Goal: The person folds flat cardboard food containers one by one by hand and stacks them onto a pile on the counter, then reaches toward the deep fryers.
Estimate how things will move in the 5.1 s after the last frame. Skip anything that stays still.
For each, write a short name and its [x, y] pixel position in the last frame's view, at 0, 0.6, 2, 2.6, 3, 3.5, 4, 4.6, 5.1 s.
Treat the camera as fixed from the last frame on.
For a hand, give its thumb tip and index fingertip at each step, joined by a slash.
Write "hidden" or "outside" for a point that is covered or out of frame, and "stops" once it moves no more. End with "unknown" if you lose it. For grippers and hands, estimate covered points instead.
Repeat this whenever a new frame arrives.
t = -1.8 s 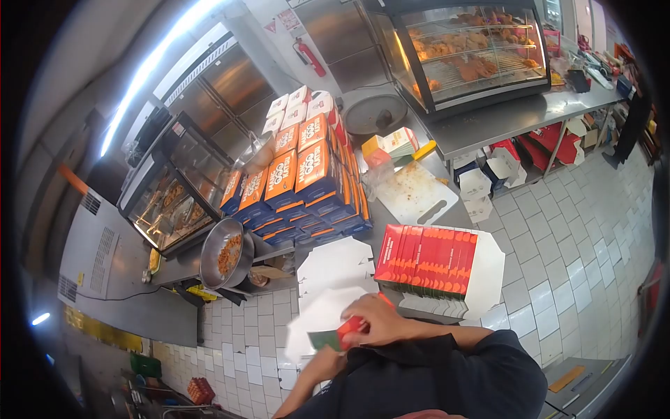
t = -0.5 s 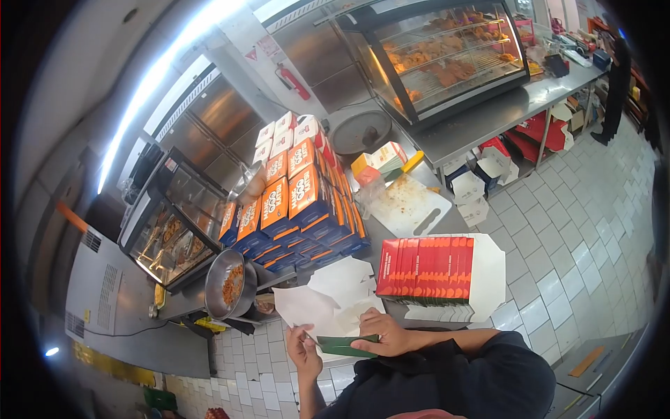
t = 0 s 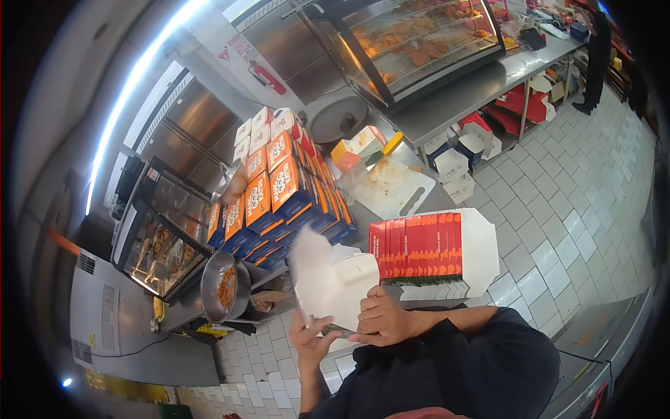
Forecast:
red and green cardboard food container: [333, 285] [354, 244] [470, 244] [471, 247] [470, 244] [474, 246] [469, 249] [458, 250] [446, 258]
red and green cardboard food container: [333, 285] [333, 285] [333, 285] [333, 285] [333, 285] [333, 285] [333, 285] [333, 285] [327, 302]
left hand: [340, 330]/[321, 319] [315, 284]/[318, 252] [457, 221]/[454, 209] [456, 221]/[454, 209] [455, 220]/[453, 208] [454, 223]/[452, 211] [449, 221]/[445, 206] [373, 331]/[370, 313] [334, 323]/[336, 319]
right hand: [351, 340]/[368, 333] [394, 305]/[384, 291] [468, 224]/[464, 212] [456, 224]/[458, 213] [480, 225]/[475, 216] [473, 222]/[471, 213] [487, 259]/[480, 247] [444, 256]/[450, 244] [433, 273]/[441, 255]

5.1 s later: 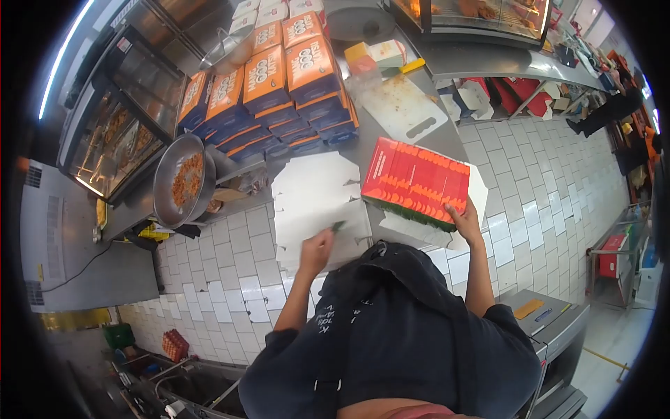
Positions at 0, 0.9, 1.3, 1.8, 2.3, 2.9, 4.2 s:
red and green cardboard food container: [319, 209] [324, 185] [306, 173] [327, 172] [372, 200] [363, 204] [348, 196]
left hand: [331, 236]/[331, 232] [304, 196]/[314, 183] [314, 215]/[333, 201] [330, 204]/[349, 191] [328, 237]/[338, 220] [339, 239]/[302, 186] [336, 255]/[331, 229]
right hand: [447, 204]/[454, 190] [363, 243]/[334, 241] [352, 248]/[334, 228] [345, 219]/[334, 184] [361, 201]/[359, 163] [354, 233]/[340, 217] [399, 175]/[388, 167]

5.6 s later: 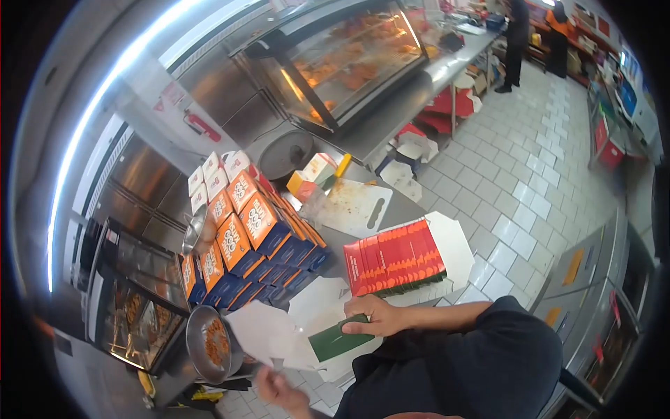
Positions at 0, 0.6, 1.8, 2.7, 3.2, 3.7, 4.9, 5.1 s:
red and green cardboard food container: [304, 333] [306, 295] [313, 289] [391, 246] [469, 208] [447, 247] [443, 247] [442, 244]
left hand: [277, 381]/[268, 369] [311, 336]/[297, 331] [332, 329]/[314, 325] [392, 304]/[395, 283] [433, 249]/[425, 225] [434, 245]/[425, 223] stops
right hand: [344, 330]/[356, 324] [354, 343]/[370, 333] [358, 340]/[377, 331] [410, 313]/[405, 299] [462, 244]/[459, 233] [447, 228]/[446, 210] [439, 217]/[429, 214] [435, 217]/[428, 214]

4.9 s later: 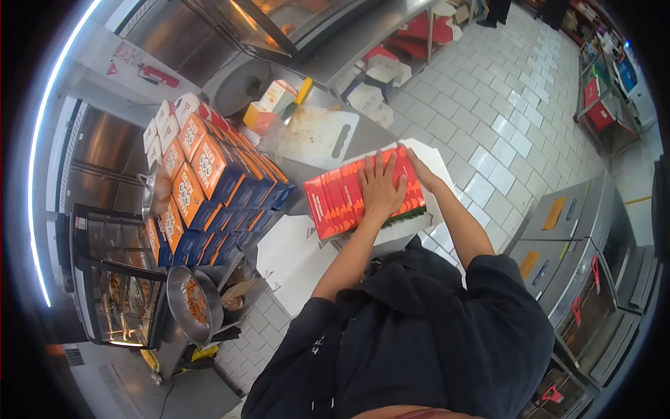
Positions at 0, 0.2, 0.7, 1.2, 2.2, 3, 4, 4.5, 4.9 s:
red and green cardboard food container: [293, 260] [293, 260] [293, 260] [293, 260] [293, 260] [293, 260] [296, 270] stops
left hand: [404, 178]/[391, 154] [403, 178]/[390, 153] [346, 296]/[340, 277] [350, 289]/[348, 276] [353, 285]/[348, 274] [347, 293]/[342, 285] [348, 289]/[344, 277] [351, 290]/[343, 278] [344, 282]/[341, 281]
right hand: [412, 147]/[401, 143] [408, 147]/[400, 142] [445, 186]/[444, 178] [414, 157]/[412, 146] [391, 200]/[388, 183] [373, 243]/[372, 225] [354, 259]/[353, 242] [355, 264]/[354, 246] [350, 264]/[349, 247]

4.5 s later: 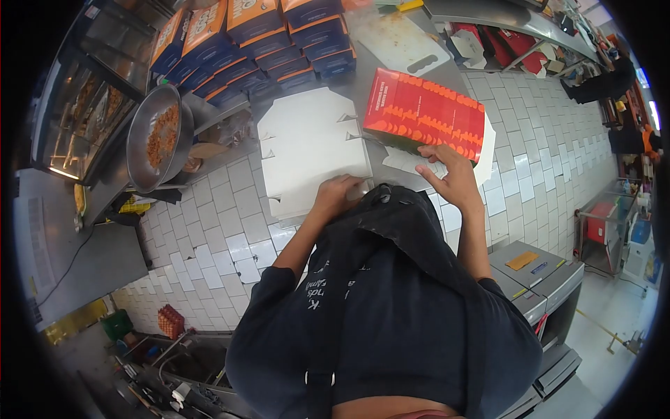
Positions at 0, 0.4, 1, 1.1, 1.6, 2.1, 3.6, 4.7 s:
red and green cardboard food container: [314, 150] [313, 150] [310, 140] [306, 152] [254, 119] [313, 112] [347, 120] [319, 172]
left hand: [360, 200]/[360, 182] [354, 187]/[352, 184] [309, 185]/[329, 168] [276, 167]/[308, 142] [297, 179]/[315, 148] [347, 143]/[356, 129] [221, 228]/[177, 199] [326, 242]/[339, 216]
right hand: [418, 169]/[423, 151] [417, 165]/[421, 149] [364, 207]/[353, 155] [361, 207]/[333, 182] [360, 237]/[347, 212] [362, 175]/[375, 109] [432, 129]/[422, 141] [344, 224]/[348, 207]

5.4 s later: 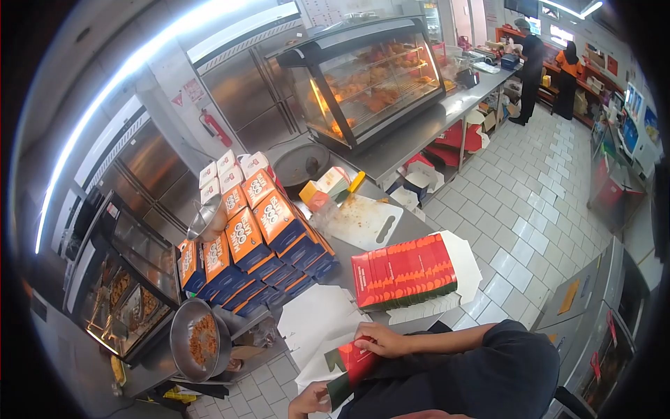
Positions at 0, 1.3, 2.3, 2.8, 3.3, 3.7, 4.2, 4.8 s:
red and green cardboard food container: [337, 367] [335, 358] [325, 323] [362, 305] [402, 278] [470, 231] [461, 262] [458, 259]
left hand: [334, 404]/[344, 385] [345, 378]/[329, 346] [335, 363]/[321, 363] [394, 330]/[356, 308] [374, 314]/[381, 302] [407, 251]/[401, 241] [444, 240]/[432, 234] [437, 235]/[433, 235]
right hand: [357, 347]/[357, 345] [353, 379]/[345, 368] [361, 373]/[367, 363] [398, 320]/[395, 317] [428, 327]/[430, 319] [474, 276]/[468, 271] [460, 294]/[447, 287] [439, 251]/[435, 238]

